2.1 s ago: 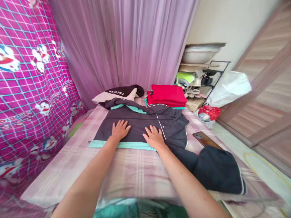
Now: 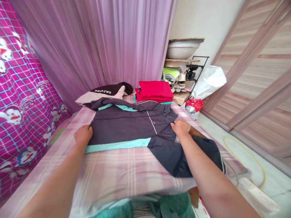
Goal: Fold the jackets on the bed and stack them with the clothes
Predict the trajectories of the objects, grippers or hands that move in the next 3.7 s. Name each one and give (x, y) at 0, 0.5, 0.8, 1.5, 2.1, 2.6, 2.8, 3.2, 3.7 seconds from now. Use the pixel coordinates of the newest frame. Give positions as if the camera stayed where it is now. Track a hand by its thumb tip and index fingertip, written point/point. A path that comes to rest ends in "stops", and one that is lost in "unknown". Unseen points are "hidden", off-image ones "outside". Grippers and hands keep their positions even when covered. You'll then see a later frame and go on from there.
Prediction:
left hand: (90, 127)/(90, 126) (90, 127)/(90, 127) (90, 127)/(90, 127) (91, 126)/(90, 126) (94, 126)/(90, 125) (124, 124)/(122, 120) (109, 124)/(107, 120) (105, 124)/(101, 120) (103, 125)/(100, 121)
right hand: (172, 123)/(175, 124) (173, 123)/(175, 123) (174, 123)/(175, 124) (159, 121)/(160, 117) (155, 120)/(155, 117) stops

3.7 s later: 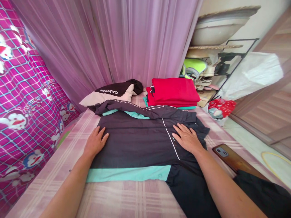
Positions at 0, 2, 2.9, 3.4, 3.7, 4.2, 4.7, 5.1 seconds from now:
right hand: (174, 133)/(172, 127) (173, 133)/(172, 126) (173, 137)/(173, 129) (177, 147)/(176, 137) (173, 152)/(170, 142) (162, 176)/(160, 172) (166, 177)/(165, 181) (149, 149)/(146, 137)

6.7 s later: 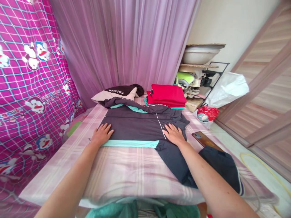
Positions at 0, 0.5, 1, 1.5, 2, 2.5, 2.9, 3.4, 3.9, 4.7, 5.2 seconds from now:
right hand: (164, 130)/(165, 125) (177, 128)/(177, 125) (183, 129)/(184, 130) (190, 128)/(190, 129) (184, 127)/(185, 126) (166, 129)/(166, 124) (170, 128)/(169, 126) stops

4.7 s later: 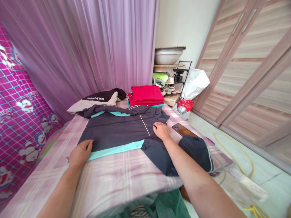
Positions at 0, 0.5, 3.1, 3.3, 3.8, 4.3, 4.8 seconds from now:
dark gray jacket with turquoise panels: (130, 128) (130, 128) hidden (133, 123) (131, 123) (132, 126) (133, 125)
left hand: (91, 142)/(94, 141) (92, 143)/(94, 142) (97, 131)/(95, 132) (99, 130)/(95, 130) (89, 134)/(83, 134) (86, 140)/(81, 137) (94, 137)/(94, 134)

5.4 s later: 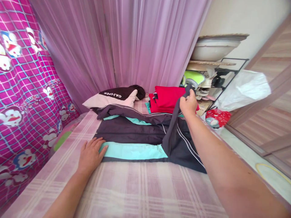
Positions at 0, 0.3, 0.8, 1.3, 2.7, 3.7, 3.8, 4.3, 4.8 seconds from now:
dark gray jacket with turquoise panels: (152, 138) (150, 137) (150, 138) (149, 138) (149, 138) (148, 136) stops
left hand: (106, 146)/(105, 142) (104, 145)/(103, 145) (105, 145)/(104, 143) (131, 159)/(132, 146) (132, 161)/(135, 149) (132, 162)/(135, 150) (133, 162)/(135, 150) (131, 150)/(132, 146) (145, 116)/(139, 111)
right hand: (180, 98)/(187, 91) (169, 108)/(169, 104) (193, 150)/(193, 145) (165, 152)/(162, 139) (183, 139)/(186, 140) (154, 99)/(154, 98) (152, 104)/(150, 101) (199, 155)/(198, 155) (200, 159)/(202, 164)

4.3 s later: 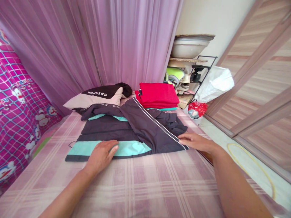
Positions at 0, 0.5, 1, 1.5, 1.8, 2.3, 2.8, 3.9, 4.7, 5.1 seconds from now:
left hand: (118, 147)/(119, 143) (131, 113)/(126, 109) (119, 120)/(117, 114) (128, 152)/(128, 141) (132, 149)/(130, 137) (147, 149)/(148, 140) (121, 108)/(117, 103) (140, 140)/(141, 129) (131, 126)/(129, 115) (147, 153)/(147, 141)
right hand: (178, 142)/(178, 143) (179, 145)/(181, 150) (175, 139)/(175, 140) (177, 138)/(176, 137) (168, 139)/(164, 133) (160, 144)/(157, 136) (160, 144)/(157, 136) (160, 145)/(158, 137) (160, 145)/(158, 136) (171, 137)/(169, 131)

